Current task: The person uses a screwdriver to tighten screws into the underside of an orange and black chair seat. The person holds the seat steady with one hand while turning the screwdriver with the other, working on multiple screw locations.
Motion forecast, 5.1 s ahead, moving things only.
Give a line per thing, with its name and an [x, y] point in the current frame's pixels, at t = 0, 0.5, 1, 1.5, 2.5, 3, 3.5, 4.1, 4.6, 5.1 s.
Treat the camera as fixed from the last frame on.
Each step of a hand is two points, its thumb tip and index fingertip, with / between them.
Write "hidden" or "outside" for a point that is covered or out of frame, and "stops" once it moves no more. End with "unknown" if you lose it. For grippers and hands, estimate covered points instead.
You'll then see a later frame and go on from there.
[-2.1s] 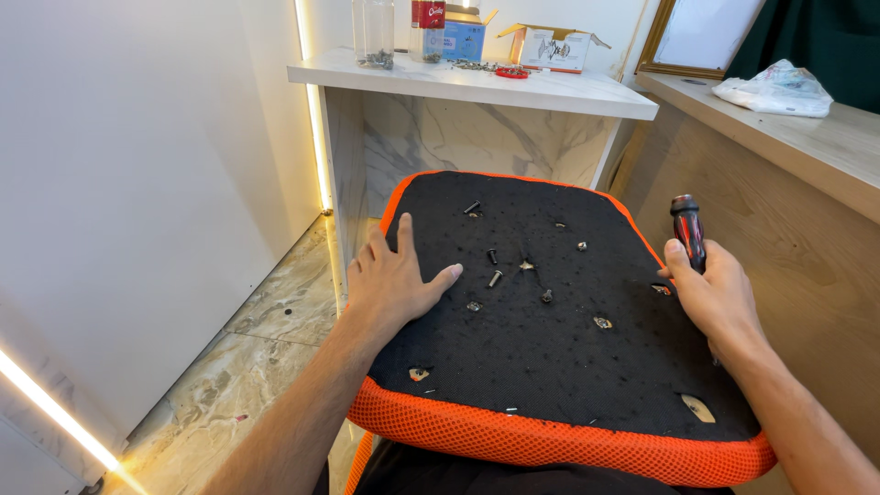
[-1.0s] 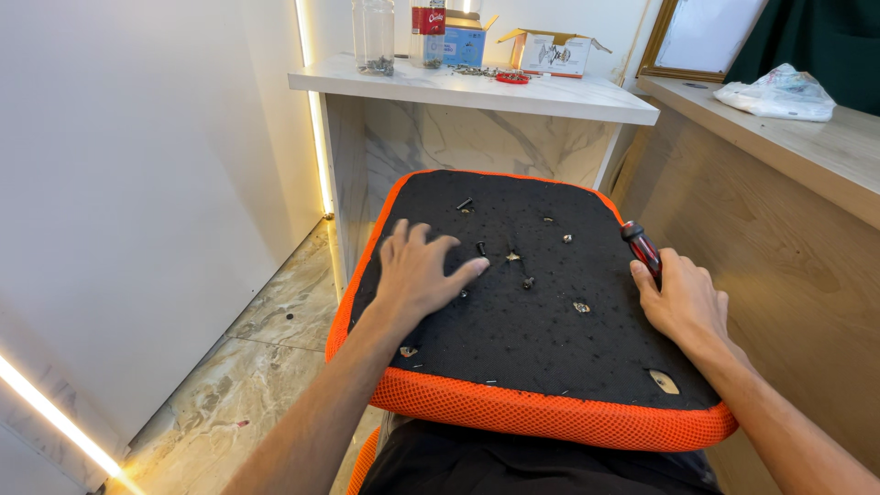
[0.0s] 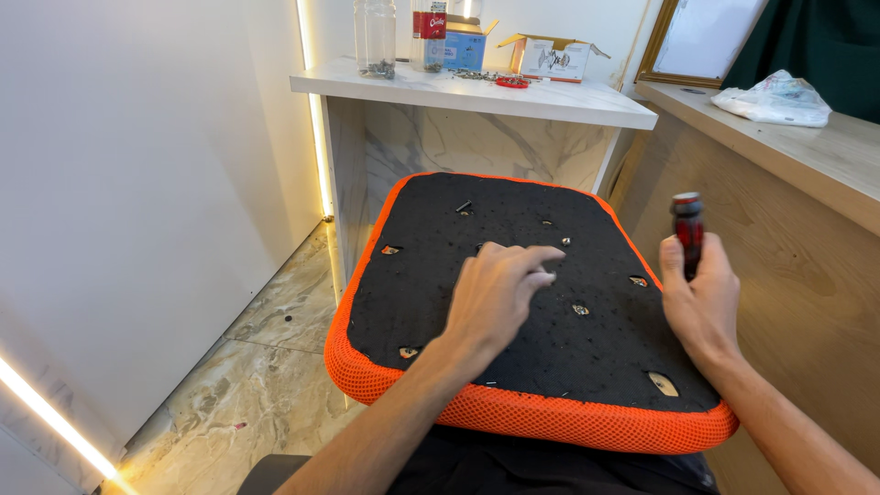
red and black screwdriver: [690, 256] [807, 287] [801, 286] [772, 251] [736, 258] [729, 265] [727, 268] [722, 274] [762, 282] [748, 277]
metal screw: hidden [656, 350] [660, 358] [664, 365] [670, 368] [669, 372] [673, 374] [667, 368] [665, 380] [668, 377]
left hand: [548, 276]/[555, 259] [667, 363]/[659, 359] [678, 386]/[681, 372] [664, 377]/[662, 367] [667, 384]/[662, 366] [669, 385]/[665, 370] [684, 391]/[671, 370] [676, 388]/[668, 370] [687, 420]/[671, 370] [698, 467]/[663, 387]
right hand: [667, 240]/[680, 257] [825, 265]/[810, 268] [803, 264]/[803, 267] [825, 209]/[759, 218] [739, 239]/[722, 227] [745, 241]/[726, 234] [756, 243]/[733, 231] [747, 254]/[718, 239] [780, 250]/[758, 245] [766, 256]/[743, 245]

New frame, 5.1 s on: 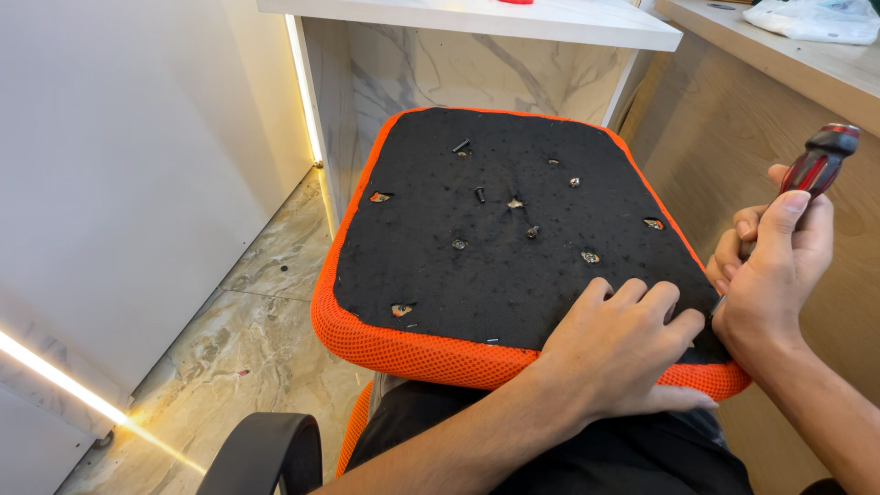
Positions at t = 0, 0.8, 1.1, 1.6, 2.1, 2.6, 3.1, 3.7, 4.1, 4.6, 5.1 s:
red and black screwdriver: [777, 213] [760, 226] [771, 215] [816, 217] [806, 210] [804, 210] [798, 208] [773, 208] [774, 204] [757, 202] [752, 202]
left hand: [706, 413]/[673, 333] [691, 336]/[688, 316] [693, 321]/[687, 313] [684, 319]/[680, 312] [687, 321]/[684, 309] [684, 318]/[683, 310] [685, 317]/[686, 311] [685, 318]/[682, 311] [686, 321]/[682, 312] [676, 328]/[680, 302] [649, 310]/[630, 266]
right hand: [802, 188]/[774, 177] [801, 197]/[748, 191] [800, 196]/[775, 184] [853, 195]/[826, 178] [834, 198]/[809, 188] [830, 197]/[810, 186] [827, 196]/[808, 182] [797, 198]/[796, 158] [761, 189]/[877, 87] [749, 197]/[811, 99] [737, 204]/[808, 103]

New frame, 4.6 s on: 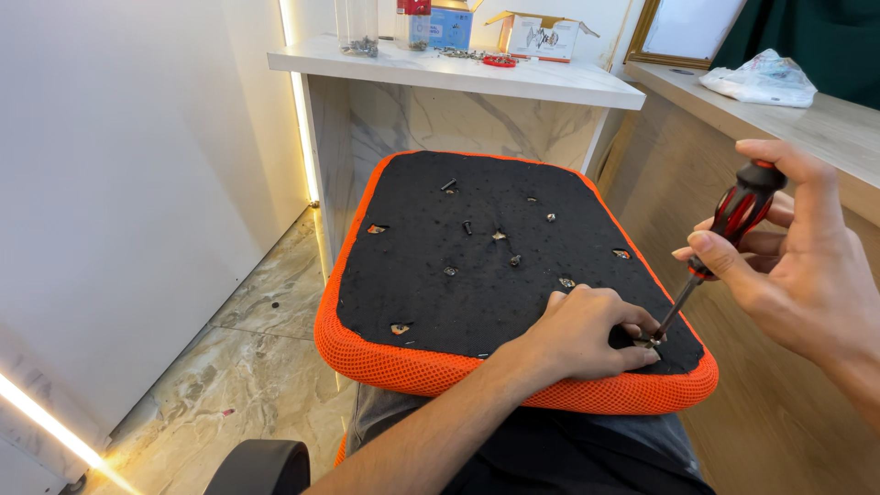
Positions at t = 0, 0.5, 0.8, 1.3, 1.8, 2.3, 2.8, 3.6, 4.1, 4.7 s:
left hand: [655, 361]/[658, 336] [630, 344]/[612, 302] stops
right hand: [710, 240]/[755, 158] [701, 246]/[753, 161] [696, 237]/[736, 153] [704, 244]/[730, 155] [708, 242]/[763, 159] [721, 250]/[780, 172] [705, 248]/[763, 169] [706, 242]/[743, 157] [706, 251]/[757, 157] [714, 236]/[768, 158]

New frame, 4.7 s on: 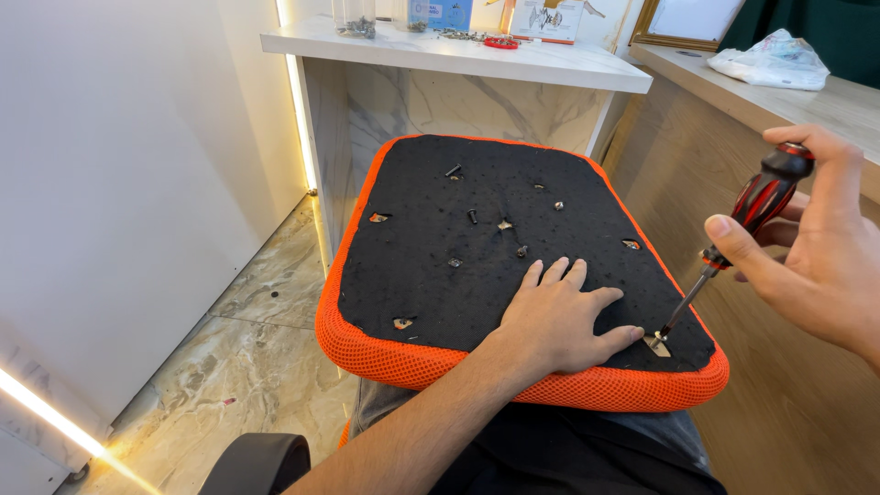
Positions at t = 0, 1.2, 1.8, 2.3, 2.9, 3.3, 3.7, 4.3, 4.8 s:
right hand: [722, 223]/[781, 141] [711, 234]/[780, 149] [710, 229]/[774, 144] [737, 218]/[784, 136] [733, 219]/[780, 136] [727, 228]/[771, 136] [732, 225]/[777, 140] [719, 227]/[772, 139] [733, 223]/[762, 130]

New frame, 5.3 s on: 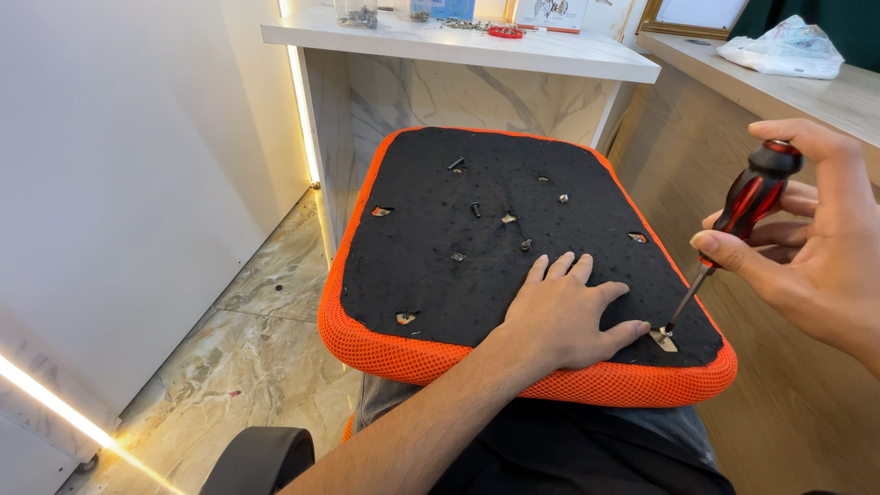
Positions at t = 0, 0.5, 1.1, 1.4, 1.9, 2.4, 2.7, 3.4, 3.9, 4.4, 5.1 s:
red and black screwdriver: [726, 234] [731, 233] [725, 234] [735, 233] [731, 233] [734, 234] [745, 237] [733, 233] stops
right hand: [717, 240]/[772, 139] [719, 225]/[782, 138] [722, 225]/[756, 126] [710, 243]/[773, 125] [725, 226]/[773, 136] [724, 228]/[791, 142] [820, 181]/[806, 122] [718, 232]/[775, 136] [804, 197]/[793, 127] [731, 219]/[770, 118] [728, 218]/[779, 129]

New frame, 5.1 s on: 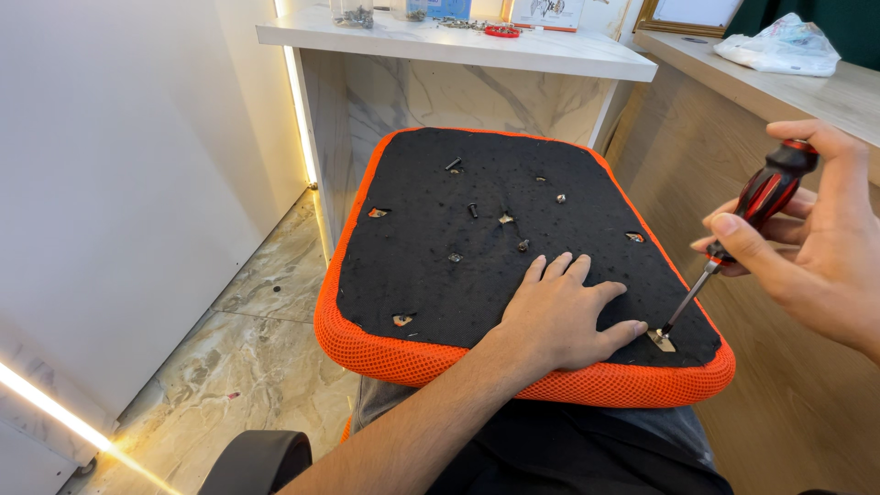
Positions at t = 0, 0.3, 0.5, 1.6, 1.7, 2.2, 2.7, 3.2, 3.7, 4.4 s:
right hand: [726, 218]/[776, 128] [725, 223]/[782, 136] [727, 219]/[755, 121] [716, 234]/[788, 149] [723, 235]/[804, 143] [703, 234]/[766, 139] [746, 218]/[789, 141] [750, 217]/[795, 150] [731, 219]/[759, 127] [714, 228]/[752, 125]

